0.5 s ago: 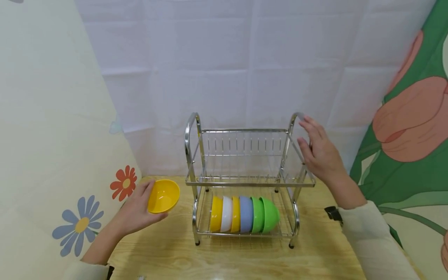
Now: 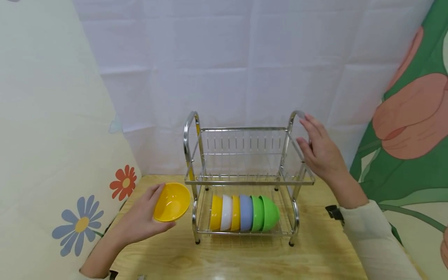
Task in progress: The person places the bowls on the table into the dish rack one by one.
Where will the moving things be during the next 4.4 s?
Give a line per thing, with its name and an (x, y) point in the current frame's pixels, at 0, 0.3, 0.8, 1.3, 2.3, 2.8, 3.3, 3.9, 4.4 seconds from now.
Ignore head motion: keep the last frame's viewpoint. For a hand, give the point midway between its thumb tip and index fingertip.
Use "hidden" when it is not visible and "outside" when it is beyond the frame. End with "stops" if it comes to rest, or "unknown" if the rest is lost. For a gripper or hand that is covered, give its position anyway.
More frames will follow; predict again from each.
yellow plastic bowl: (171, 202) (179, 207) (194, 211) (215, 216) (236, 216) (242, 216) (250, 214) (268, 211) (282, 209)
left hand: (172, 204) (179, 209) (195, 214) (214, 218) (235, 220) (241, 220) (234, 224) (211, 205) (194, 157)
right hand: (303, 127) (307, 129) (305, 151) (283, 190) (252, 204) (252, 202) (257, 198) (274, 195) (287, 194)

